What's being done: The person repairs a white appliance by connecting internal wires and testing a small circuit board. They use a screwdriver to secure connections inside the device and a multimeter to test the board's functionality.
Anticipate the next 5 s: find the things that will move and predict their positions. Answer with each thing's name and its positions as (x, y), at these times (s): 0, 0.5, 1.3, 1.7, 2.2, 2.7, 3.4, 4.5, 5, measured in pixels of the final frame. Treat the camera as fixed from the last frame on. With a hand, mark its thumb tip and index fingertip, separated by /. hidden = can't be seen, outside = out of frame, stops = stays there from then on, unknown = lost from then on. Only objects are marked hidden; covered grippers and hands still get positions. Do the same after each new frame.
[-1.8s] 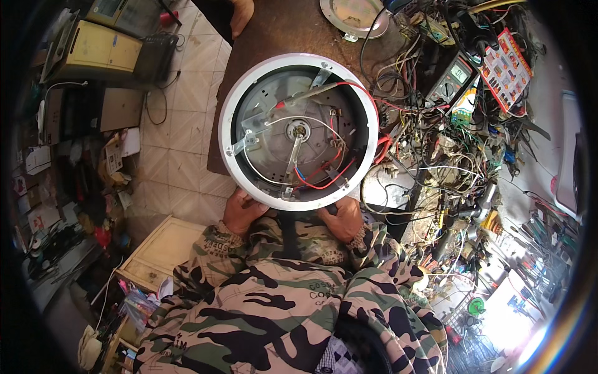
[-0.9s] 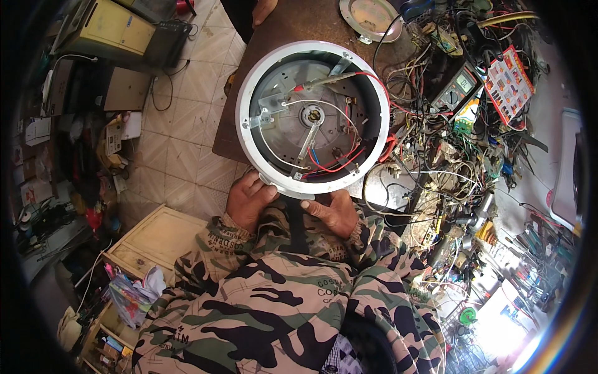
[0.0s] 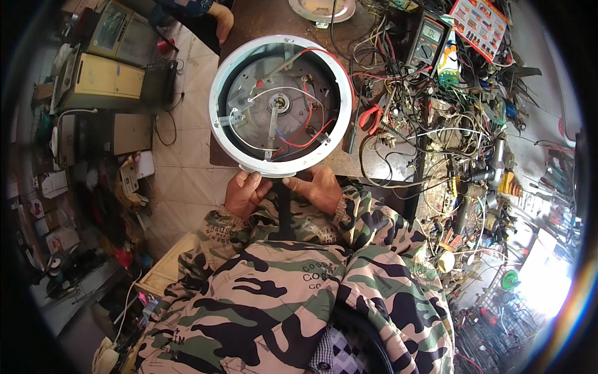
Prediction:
white round rice cooker body: (280, 106) (287, 97) (287, 97) (287, 97) (287, 97) (287, 97) (287, 97) (298, 105) (300, 112)
red and black screwdriver: hidden hidden (362, 180) (353, 180) (344, 181) (291, 146) (309, 166) (351, 189) (325, 186)
left hand: (255, 172)/(261, 161) (248, 174)/(243, 166) (262, 148)/(267, 141) (253, 148)/(265, 141) (249, 144)/(260, 135) (253, 164)/(258, 151) (265, 166)/(272, 155) (280, 170)/(294, 138) (287, 164)/(295, 149)
right hand: (285, 184)/(286, 175) (311, 194)/(315, 175) (335, 171)/(338, 165) (327, 171)/(332, 164) (321, 169)/(325, 160) (291, 152)/(298, 147) (307, 174)/(307, 163) (337, 184)/(341, 174) (316, 179)/(320, 161)

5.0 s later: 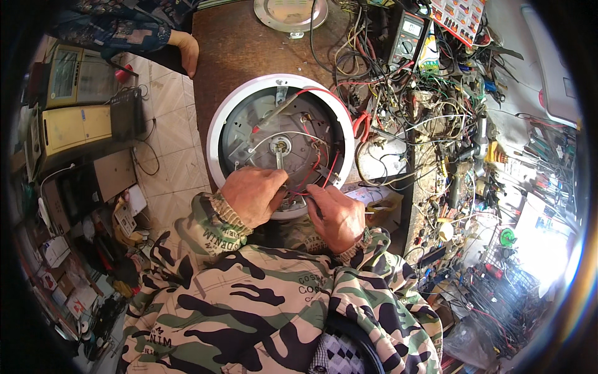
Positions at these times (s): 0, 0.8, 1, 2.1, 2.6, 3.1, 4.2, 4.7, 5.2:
left hand: (280, 195)/(283, 179) (282, 206)/(290, 190) (275, 207)/(285, 190) (276, 211)/(278, 204) (279, 207)/(287, 174) (284, 215)/(287, 205) (290, 215)/(289, 206) stops
right hand: (310, 204)/(310, 187) (308, 208)/(307, 200) (308, 209)/(307, 201) (308, 221)/(299, 203) (306, 225)/(298, 205) (303, 223)/(303, 215) (321, 173)/(322, 159) (321, 171)/(324, 158) (321, 170)/(325, 163)

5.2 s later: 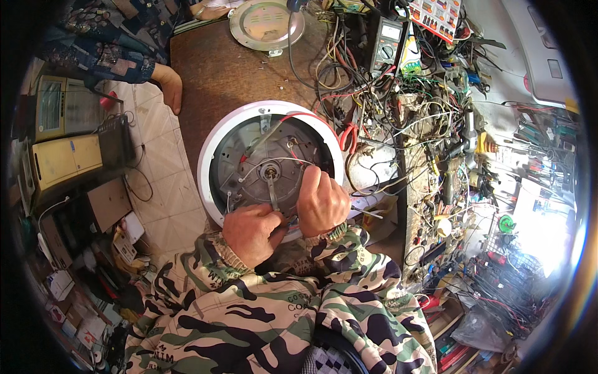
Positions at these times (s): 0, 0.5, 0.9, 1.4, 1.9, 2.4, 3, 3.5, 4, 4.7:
red and black screwdriver: hidden (320, 214) (324, 186) (321, 190) (317, 194) (325, 200) (323, 189) (320, 188) (310, 186) (313, 187)
left hand: (280, 233)/(281, 224) (281, 232)/(281, 222) (278, 232)/(279, 222) (278, 233)/(279, 222) (277, 214)/(273, 206) (296, 206)/(296, 194) (294, 206)/(297, 197) (293, 206)/(297, 196) (296, 205)/(299, 186) (285, 195)/(292, 178)
right hand: (309, 183)/(311, 176) (312, 201)/(320, 192) (313, 186)/(316, 175) (304, 187)/(313, 184) (306, 184)/(311, 180) (309, 189)/(314, 184) (311, 179)/(315, 177) (308, 177)/(313, 175) stops

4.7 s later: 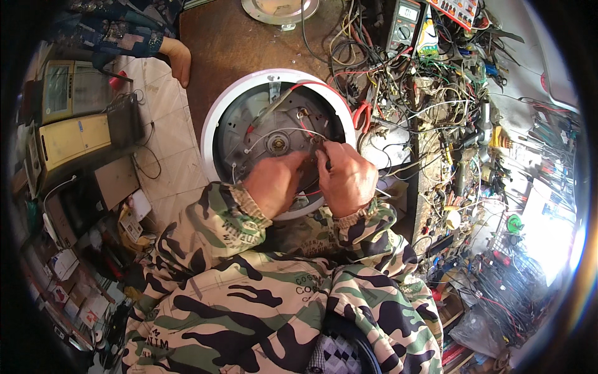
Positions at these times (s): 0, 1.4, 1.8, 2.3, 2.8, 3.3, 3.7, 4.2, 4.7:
red and black screwdriver: (327, 165) (323, 230) (320, 230) (315, 220) (312, 221) (314, 217) (324, 211) (360, 207) hidden
left hand: (297, 172)/(306, 155) (282, 197)/(286, 172) (285, 205)/(291, 186) (281, 202)/(280, 191) (282, 204)/(282, 191) (294, 167)/(288, 155) (292, 147)/(294, 135) (287, 139)/(294, 127) (292, 141)/(296, 125)
right hand: (321, 151)/(329, 157) (311, 225)/(313, 218) (311, 227)/(312, 219) (305, 222)/(308, 206) (300, 221)/(304, 200) (303, 217)/(310, 197) (314, 211)/(317, 195) (350, 200)/(352, 192) (469, 200)/(435, 200)

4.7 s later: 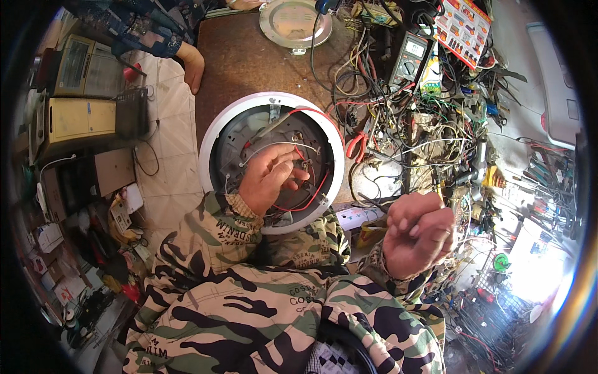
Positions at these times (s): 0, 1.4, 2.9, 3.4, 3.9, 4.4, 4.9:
red and black screwdriver: hidden (375, 172) (353, 175) (355, 178) (359, 181) (367, 190) (384, 188)
left hand: (289, 160)/(295, 146) (282, 167)/(284, 150) (270, 140)/(273, 131) (259, 138)/(262, 126) (262, 140)/(259, 120) (252, 200)/(252, 189) (291, 154)/(291, 140)
right hand: (442, 227)/(412, 227) (356, 163)/(357, 167) (333, 170)/(337, 167) (334, 171)/(339, 168) (338, 176)/(341, 172) (348, 185)/(351, 183) (423, 211)/(404, 199)

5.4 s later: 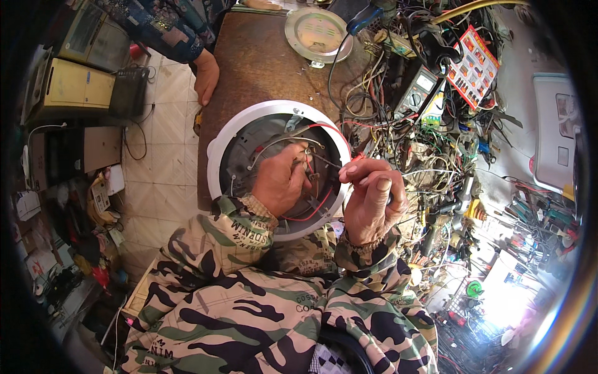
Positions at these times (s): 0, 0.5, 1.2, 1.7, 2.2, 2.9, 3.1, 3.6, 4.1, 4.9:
red and black screwdriver: (344, 169) (334, 164) (333, 161) (338, 162) (345, 169) (351, 164) (342, 167) (346, 163) (351, 167) (337, 167)
left hand: (301, 164)/(308, 150) (303, 166)/(310, 151) (302, 166)/(311, 152) (304, 164)/(309, 150) (306, 164)/(311, 147) (305, 160)/(313, 146) (304, 159)/(312, 146) (277, 167)/(285, 147) (257, 243)/(242, 218) (247, 214)/(241, 202)
right hand: (384, 181)/(363, 179) (358, 175)/(351, 173) (389, 174)/(359, 189) (351, 161)/(350, 166) (342, 175)/(351, 165) (347, 171)/(352, 161) (346, 178)/(351, 174) (342, 169)/(351, 152) (345, 176)/(352, 161) (342, 181)/(345, 162)

